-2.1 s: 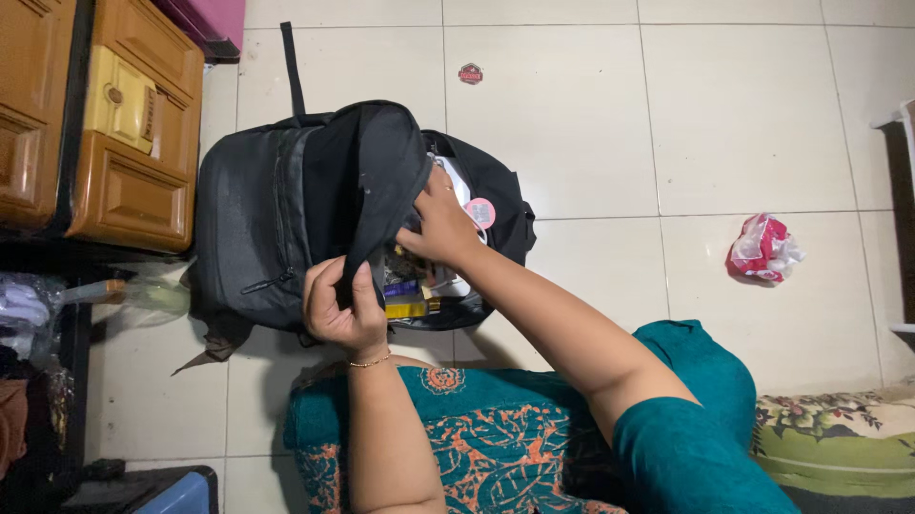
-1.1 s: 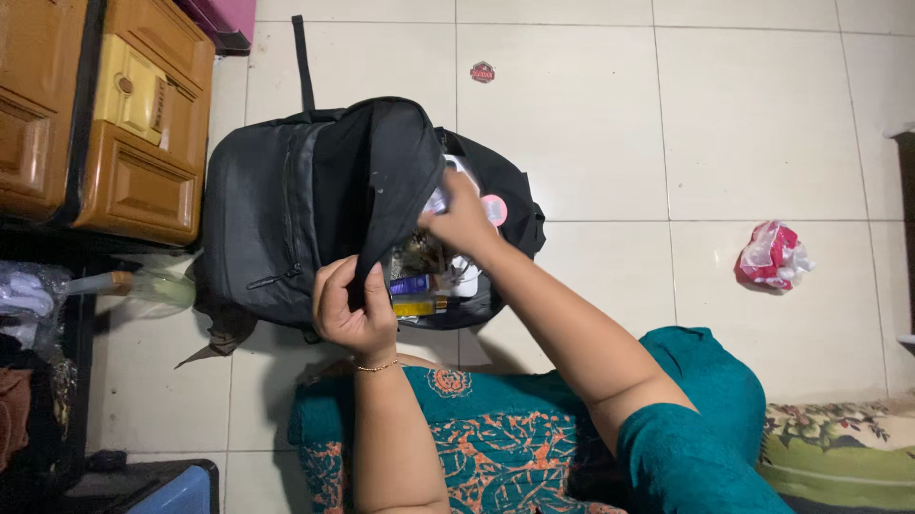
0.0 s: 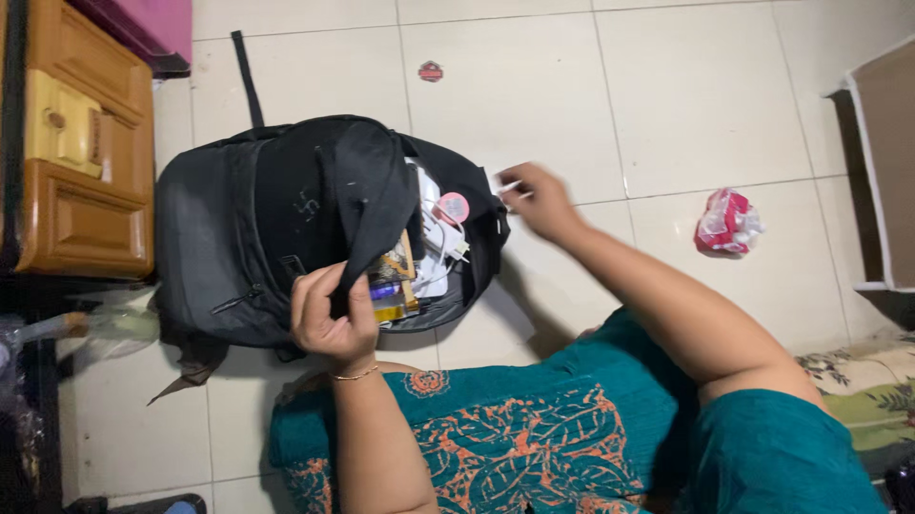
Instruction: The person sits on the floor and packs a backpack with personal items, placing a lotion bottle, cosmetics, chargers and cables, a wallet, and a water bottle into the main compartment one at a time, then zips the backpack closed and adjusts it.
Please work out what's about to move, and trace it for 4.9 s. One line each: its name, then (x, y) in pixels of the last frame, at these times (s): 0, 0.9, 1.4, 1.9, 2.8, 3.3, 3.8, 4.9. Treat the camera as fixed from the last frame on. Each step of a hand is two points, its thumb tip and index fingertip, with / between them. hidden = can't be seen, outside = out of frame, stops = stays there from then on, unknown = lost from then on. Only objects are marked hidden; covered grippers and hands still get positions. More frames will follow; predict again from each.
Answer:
pink and white plastic bag: (728, 224) (632, 127) (485, 184) (446, 218) hidden hidden hidden hidden
left hand: (359, 269)/(349, 264) (334, 273)/(327, 267) (322, 275)/(312, 269) (320, 275)/(307, 269) (358, 270)/(343, 263) (397, 256)/(378, 236) (402, 255)/(387, 238) (356, 277)/(330, 268)
right hand: (503, 194)/(501, 179) (625, 157)/(624, 133) (501, 205)/(496, 195) (478, 234)/(467, 215) (393, 267)/(376, 253) (417, 239)/(409, 213) (475, 245)/(482, 205) (489, 232)/(501, 228)

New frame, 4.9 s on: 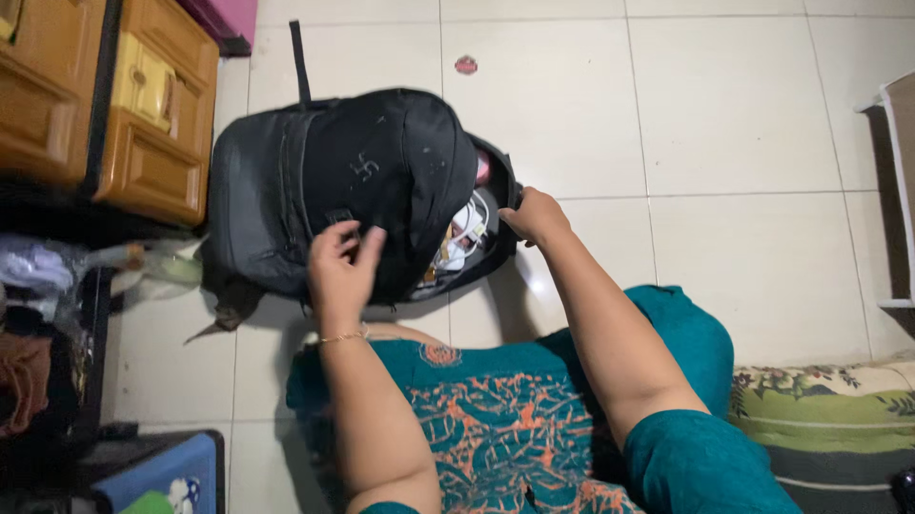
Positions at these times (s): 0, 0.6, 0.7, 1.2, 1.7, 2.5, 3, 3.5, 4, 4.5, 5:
black backpack: (360, 197) (363, 204) (363, 200) (373, 193) (374, 191) (371, 193) (369, 193) (369, 196) (368, 198) (374, 199) (441, 147)
left hand: (380, 235)/(357, 226) (336, 276)/(319, 300) (335, 282)/(329, 294) (374, 279)/(381, 278) (380, 284)/(372, 286) (384, 293)/(363, 301) (385, 309)/(377, 284) (385, 315)/(376, 287) (323, 278)/(329, 294) (347, 244)/(338, 282) (386, 176)/(369, 179)
right hand: (507, 210)/(519, 208) (514, 204)/(526, 224) (500, 240)/(512, 245) (406, 308)/(409, 288) (393, 304)/(405, 301) (409, 315)/(410, 309) (411, 318)/(412, 310) (418, 312)/(419, 304) (485, 222)/(478, 223) (481, 115)/(482, 112) (591, 148)/(591, 145)

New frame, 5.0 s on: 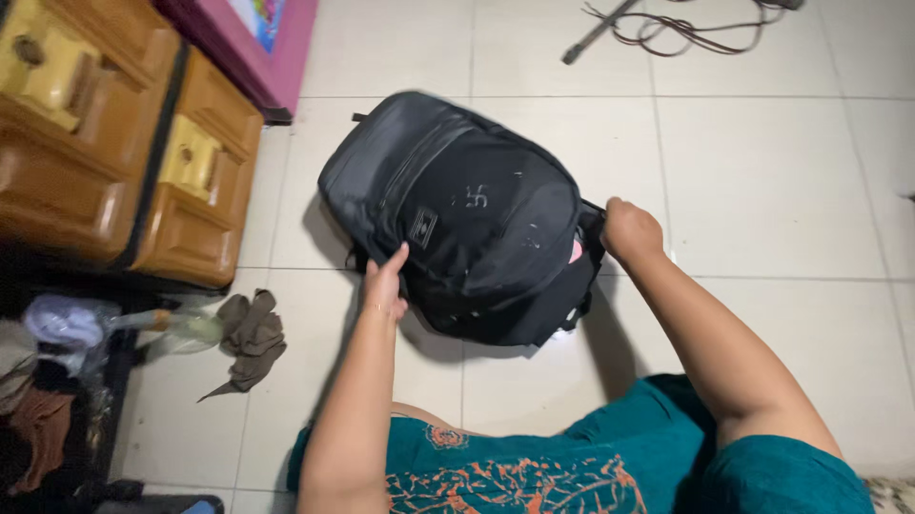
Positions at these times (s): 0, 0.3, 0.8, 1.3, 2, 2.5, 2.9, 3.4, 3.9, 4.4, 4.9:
black backpack: (460, 217) (505, 199) (512, 218) (511, 209) (509, 206) (508, 203) (504, 203) (503, 208) (507, 214) (510, 214) (505, 207)
left hand: (404, 245)/(389, 245) (411, 244)/(408, 226) (403, 257)/(400, 252) (403, 260)/(400, 257) (405, 261)/(403, 258) (414, 243)/(410, 234) (423, 262)/(418, 255) (418, 252)/(439, 253) (428, 268)/(447, 263) (441, 285)/(462, 281) (455, 305)/(464, 306)
right hand: (614, 222)/(615, 219) (603, 285)/(607, 290) (564, 326)/(583, 315) (508, 347)/(513, 330) (506, 346)/(506, 338) (505, 352)/(505, 342) (477, 326)/(488, 329) (523, 316)/(515, 313) (622, 263)/(603, 270) (624, 260)/(610, 259) (605, 282)/(584, 280)

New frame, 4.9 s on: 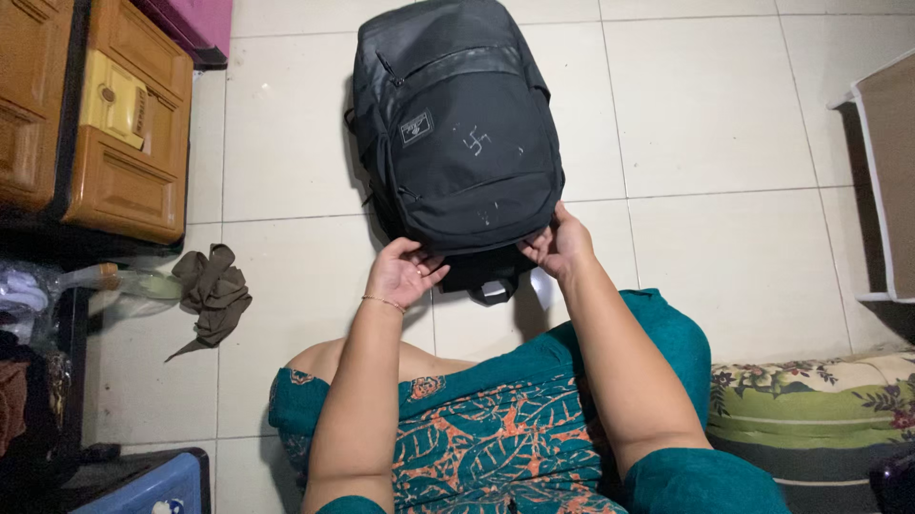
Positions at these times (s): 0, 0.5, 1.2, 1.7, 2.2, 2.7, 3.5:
left hand: (415, 243)/(424, 243) (427, 252)/(426, 250) (366, 290)/(356, 292) (302, 335)/(298, 331) (356, 215)/(349, 189) (364, 195)/(362, 186) (362, 194)/(360, 190)
right hand: (556, 211)/(536, 211) (533, 228)/(519, 229) (528, 228)/(528, 236) (529, 233)/(534, 227) (530, 233)/(534, 231) (534, 231)/(538, 239) (540, 232)/(539, 242)

